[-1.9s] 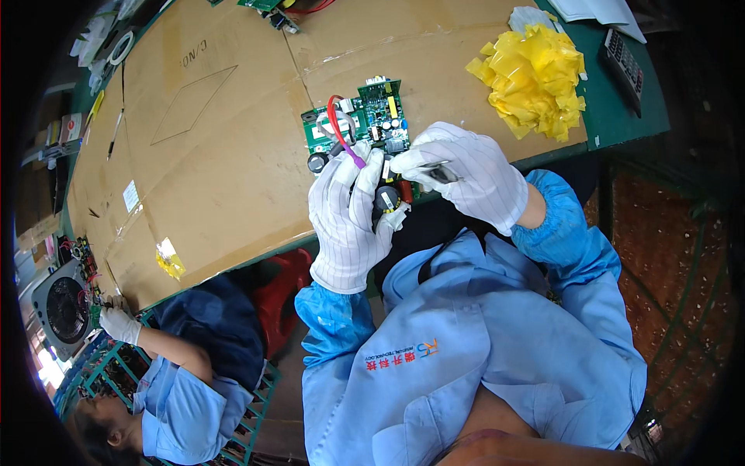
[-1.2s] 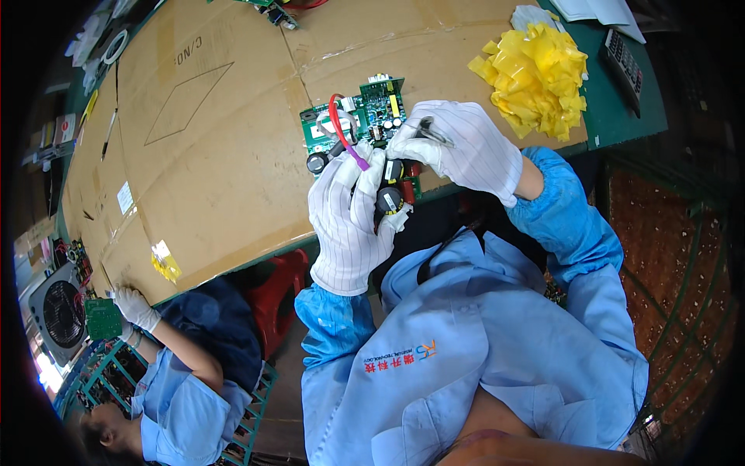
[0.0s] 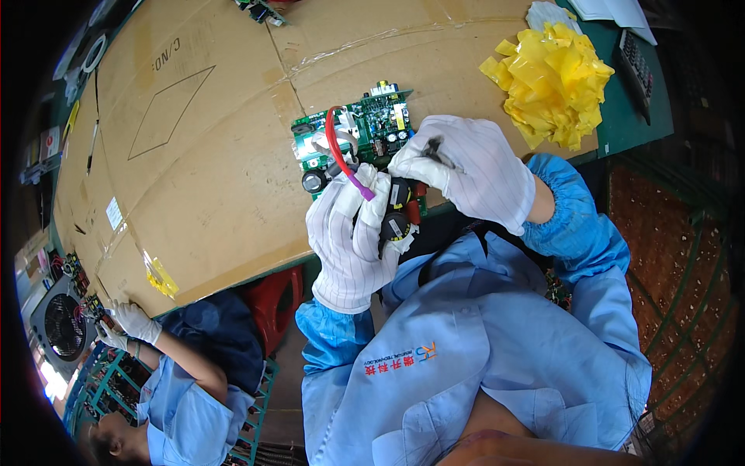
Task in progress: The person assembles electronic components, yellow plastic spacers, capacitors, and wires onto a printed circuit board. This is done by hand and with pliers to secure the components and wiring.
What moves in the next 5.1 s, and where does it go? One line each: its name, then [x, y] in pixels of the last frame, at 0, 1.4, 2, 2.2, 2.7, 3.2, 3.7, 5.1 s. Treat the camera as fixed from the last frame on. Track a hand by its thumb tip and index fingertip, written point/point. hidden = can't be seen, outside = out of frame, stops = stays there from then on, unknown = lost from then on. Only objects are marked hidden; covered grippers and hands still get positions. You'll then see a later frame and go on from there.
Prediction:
green circuit board with capacitors and red wire: [359, 146] [110, 151] [115, 389] stops
green circuit board with capacitors and red wire: [258, 7] [258, 7] outside outside [324, 136] [361, 167] [361, 146] [352, 150]
metal tweezers: [428, 151] [425, 45] stops
small dark blade tool: [433, 144] [444, 158] [420, 156] [405, 141] [474, 108] [438, 161] [425, 178] hidden
left hand: [402, 226]/[384, 177] [158, 142]/[119, 134] outside outside [258, 184]/[268, 163] [390, 247]/[393, 228] [383, 196]/[389, 154] [396, 206]/[398, 189]
right hand: [415, 188]/[392, 172] [457, 149]/[440, 121] [438, 145]/[407, 103] [424, 132]/[397, 102] [467, 111]/[454, 68] [452, 175]/[442, 146] [439, 183]/[422, 165] [440, 189]/[410, 174]

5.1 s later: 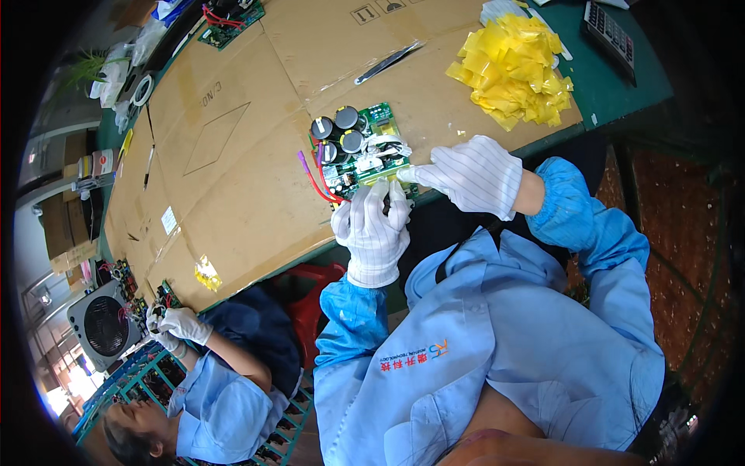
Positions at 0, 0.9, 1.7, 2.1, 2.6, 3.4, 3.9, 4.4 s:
green circuit board with capacitors and red wire: [361, 157] [375, 162] [376, 158] [364, 153] stops
small dark blade tool: hidden [435, 173] [477, 141] [499, 125] [414, 142] hidden hidden [542, 99]
left hand: [403, 202]/[399, 184] [378, 153]/[374, 126] [377, 148]/[373, 135] [390, 215]/[404, 172] [411, 206]/[405, 174] [411, 207]/[407, 178] [410, 204]/[411, 177] [393, 217]/[373, 199]
right hand: [436, 181]/[409, 171] [450, 177]/[433, 158] [446, 161]/[421, 148] [502, 130]/[488, 100] [422, 145]/[404, 132] [430, 144]/[399, 132] [536, 88]/[523, 59] [546, 107]/[543, 68]

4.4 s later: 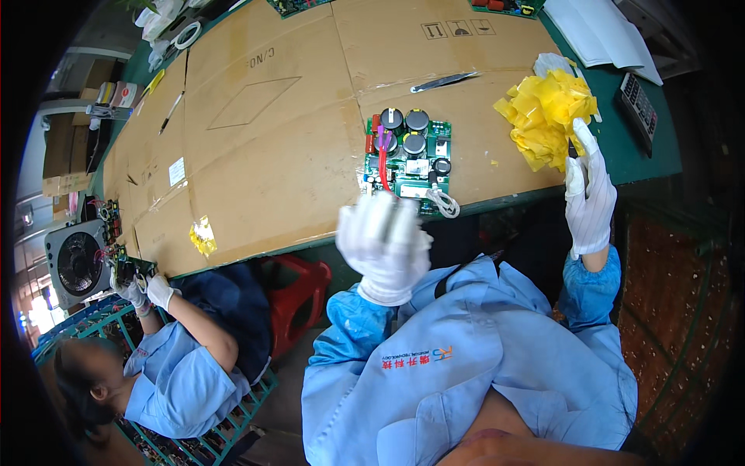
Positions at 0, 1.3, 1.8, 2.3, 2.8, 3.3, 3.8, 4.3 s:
green circuit board with capacitors and red wire: [407, 161] [429, 161] [445, 141] [418, 157] [420, 153] [418, 147] stops
metal tweezers: [443, 82] [443, 82] [443, 82] [426, 60] [486, 141] [494, 178] [488, 161] [471, 168]
small dark blade tool: [573, 150] [537, 157] [525, 149] [513, 141] [499, 133] [523, 181] [514, 171] hidden
left hand: [418, 222]/[410, 200] [410, 184]/[391, 128] [426, 188]/[403, 137] [429, 222]/[410, 175] [442, 211]/[434, 161] [449, 212]/[434, 166] unknown
right hand: [574, 158]/[581, 124] [536, 164]/[543, 130] [484, 102]/[474, 81] [445, 74]/[439, 66] [474, 160]/[474, 138] [482, 181]/[485, 161] [479, 167]/[475, 154] [452, 175]/[448, 155]

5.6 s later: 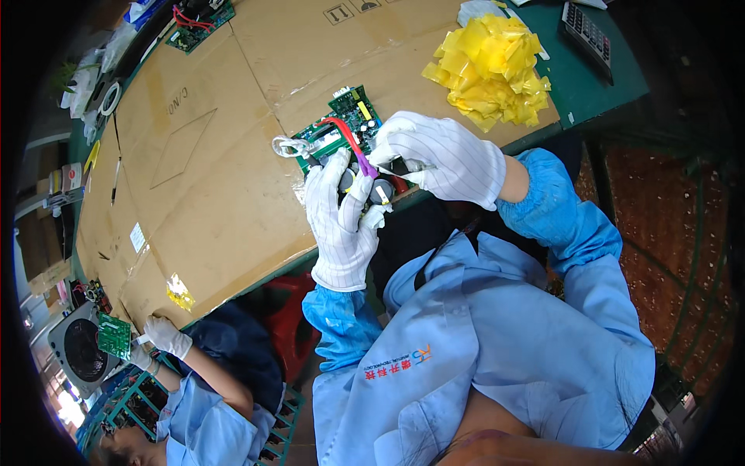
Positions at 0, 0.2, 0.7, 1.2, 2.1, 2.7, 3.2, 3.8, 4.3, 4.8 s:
metal tweezers: [398, 170] [401, 168] [399, 164] [399, 167] [397, 164] [401, 171] [394, 158] [397, 167] [420, 133] [575, 60]
small dark blade tool: [414, 165] [414, 163] [417, 161] [421, 169] [415, 163] [419, 175] [411, 158] [414, 169] [432, 145] [602, 82]
left hand: [387, 203]/[369, 168] [389, 205]/[371, 170] [391, 201]/[373, 175] [394, 204]/[372, 174] [387, 206]/[373, 177] [391, 205]/[373, 177] [389, 208]/[379, 174] [390, 205]/[374, 177] [387, 211]/[375, 178] [287, 228]/[272, 196]
right hand: [393, 174]/[379, 153] [407, 166]/[385, 150] [413, 167]/[383, 146] [417, 170]/[387, 155] [418, 168]/[391, 151] [419, 175]/[393, 153] [414, 161]/[390, 146] [418, 168]/[391, 153] [406, 156]/[403, 144] [568, 60]/[574, 46]

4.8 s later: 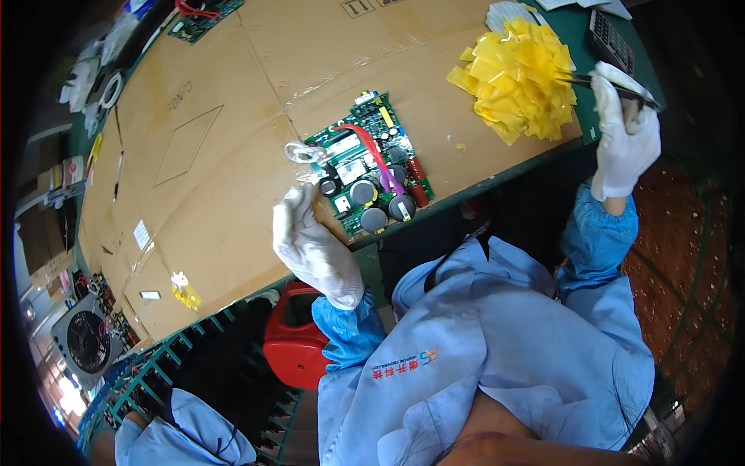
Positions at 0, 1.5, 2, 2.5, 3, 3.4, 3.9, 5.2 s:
green circuit board with capacitors and red wire: [367, 168] [367, 168] [367, 168] [373, 160] [326, 149] [306, 194] [146, 183] hidden
metal tweezers: [605, 85] hidden hidden [425, 116] stops
small dark blade tool: [630, 111] [461, 161] [438, 132] [488, 168] [499, 178] [473, 172] [450, 186] [391, 181]
left hand: [301, 238]/[284, 203] [306, 207]/[299, 188] [314, 207]/[309, 188] [404, 205]/[365, 175] [337, 159]/[316, 141] [257, 217]/[264, 183] [151, 172]/[142, 172] outside
right hand: [598, 83]/[605, 69] [469, 147]/[431, 117] [464, 129]/[430, 97] [494, 154]/[481, 113] [489, 161]/[474, 125] [464, 157]/[437, 123] [455, 159]/[436, 131] [399, 175]/[387, 141]

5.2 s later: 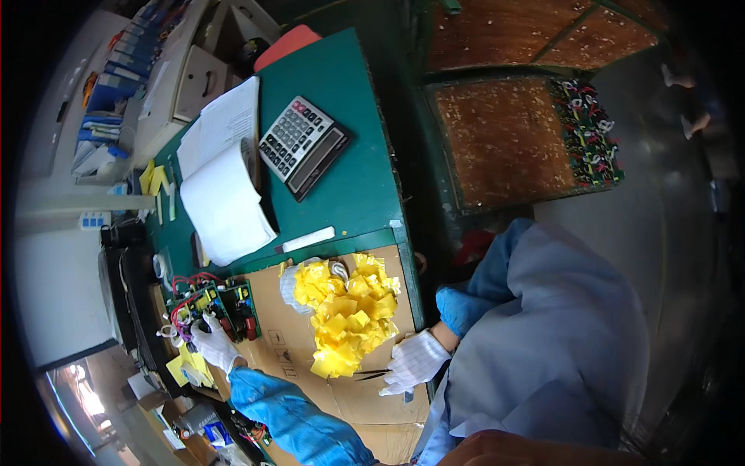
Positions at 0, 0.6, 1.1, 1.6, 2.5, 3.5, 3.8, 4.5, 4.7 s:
large double circuit board panel: [196, 312] [297, 445] [396, 420] [394, 414] [387, 417] [385, 423] stops
small dark blade tool: [409, 396] [394, 375] [380, 395] [390, 393] [374, 411] [379, 440] [378, 431] [409, 426] [409, 425]
left hand: [205, 313]/[197, 324] [315, 459]/[297, 462] [407, 438]/[389, 448] [402, 461]/[390, 450] outside/[376, 448] stops
right hand: [407, 389]/[383, 391] [395, 366]/[367, 369] [392, 400]/[363, 392] [398, 389]/[379, 398] [378, 407]/[365, 415] [382, 439]/[374, 441] [382, 429]/[374, 432] [414, 422]/[404, 429] [414, 420]/[403, 431]

